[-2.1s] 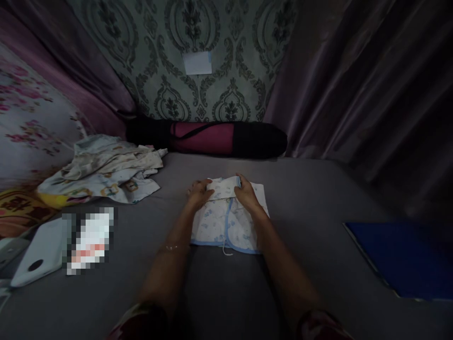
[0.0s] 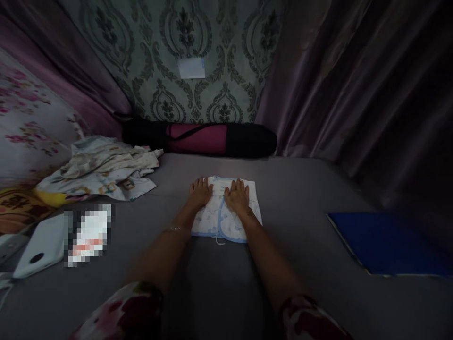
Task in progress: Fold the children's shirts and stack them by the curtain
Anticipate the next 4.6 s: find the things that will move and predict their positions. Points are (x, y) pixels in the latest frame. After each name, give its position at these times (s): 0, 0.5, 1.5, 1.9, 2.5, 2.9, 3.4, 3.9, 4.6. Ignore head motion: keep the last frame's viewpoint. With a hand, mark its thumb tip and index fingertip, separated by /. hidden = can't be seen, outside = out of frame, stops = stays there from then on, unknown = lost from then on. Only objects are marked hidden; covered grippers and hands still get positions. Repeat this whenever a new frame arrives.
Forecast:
left hand: (210, 185)/(206, 178) (223, 194)/(224, 184) (221, 225)/(223, 207) (221, 225)/(222, 207) unknown
right hand: (227, 188)/(234, 181) (234, 194)/(232, 184) (228, 225)/(224, 209) (229, 226)/(225, 210) unknown

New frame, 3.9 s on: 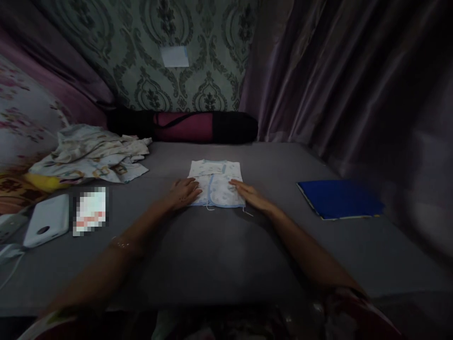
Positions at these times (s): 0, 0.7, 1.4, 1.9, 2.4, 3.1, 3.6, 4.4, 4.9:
white baby shirt with blue trim: (215, 184) (213, 185) (213, 184) (213, 183) (214, 175) (216, 170) stops
left hand: (199, 192)/(200, 185) (185, 208)/(189, 204) (180, 207)/(189, 205) (180, 205)/(190, 196) (187, 181)/(192, 180) (193, 166)/(198, 161) (194, 162)/(192, 166) (192, 160)/(191, 164) (212, 168)/(214, 164)
right hand: (234, 190)/(227, 186) (238, 212)/(238, 215) (243, 208)/(236, 206) (246, 204)/(235, 199) (241, 183)/(235, 179) (239, 164)/(235, 161) (239, 163)/(240, 165) (241, 163)/(242, 165) (214, 170)/(212, 162)

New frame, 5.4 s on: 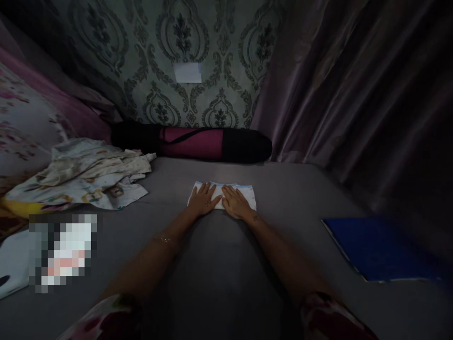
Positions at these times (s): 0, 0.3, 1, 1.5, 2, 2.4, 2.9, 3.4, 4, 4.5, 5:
white baby shirt with blue trim: (223, 196) (223, 196) (222, 196) (224, 197) (223, 197) (222, 197) (223, 198) (224, 197) (223, 197) (224, 196) (227, 217)
left hand: (220, 197)/(216, 186) (215, 198)/(207, 185) (208, 195)/(203, 184) (216, 197)/(211, 187) (222, 196)/(221, 188) (214, 190)/(215, 185) (212, 192)/(210, 185) (219, 195)/(218, 186) (209, 187)/(208, 182) (207, 186)/(206, 183) unknown
right hand: (223, 199)/(222, 188) (226, 197)/(229, 187) (238, 196)/(240, 186) (235, 197)/(236, 187) (225, 195)/(224, 187) (223, 193)/(223, 186) (215, 195)/(215, 186) (227, 195)/(226, 187) (237, 190)/(237, 183) (242, 194)/(238, 185) (260, 222)/(254, 219)

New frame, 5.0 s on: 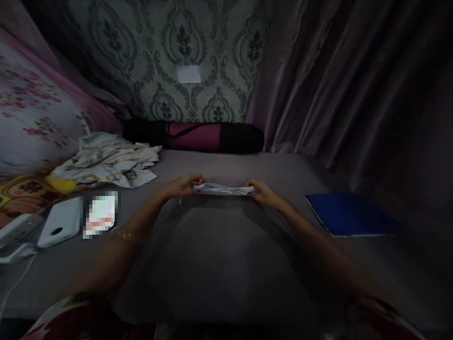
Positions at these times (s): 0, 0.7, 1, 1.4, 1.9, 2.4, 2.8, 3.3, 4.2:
white baby shirt with blue trim: (224, 190) (222, 207) stops
right hand: (250, 193)/(245, 191) (240, 208)/(232, 204) (222, 205)/(220, 193) (222, 206)/(222, 194) (227, 205)/(229, 194) (237, 204)/(240, 194) (231, 200)/(233, 191) (214, 203)/(213, 194) (216, 204)/(217, 192)

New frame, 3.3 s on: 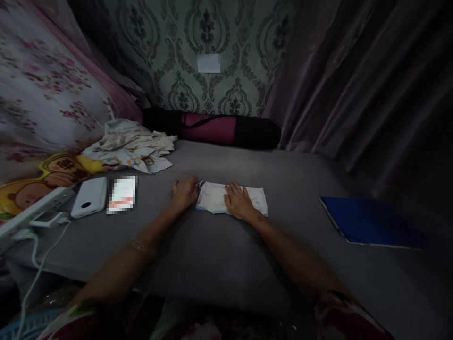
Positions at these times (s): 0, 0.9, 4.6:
white baby shirt with blue trim: (231, 199) (232, 199) (369, 214)
left hand: (194, 186)/(198, 179) (222, 194)/(226, 185) (350, 208)/(347, 200)
right hand: (226, 196)/(225, 186) (228, 196)/(229, 185) (428, 223)/(417, 220)

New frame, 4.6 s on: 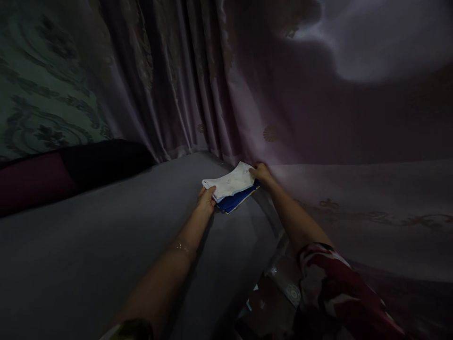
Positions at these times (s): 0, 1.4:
left hand: (216, 187)/(213, 182) (205, 196)/(201, 195)
right hand: (251, 170)/(248, 171) (250, 180)/(253, 177)

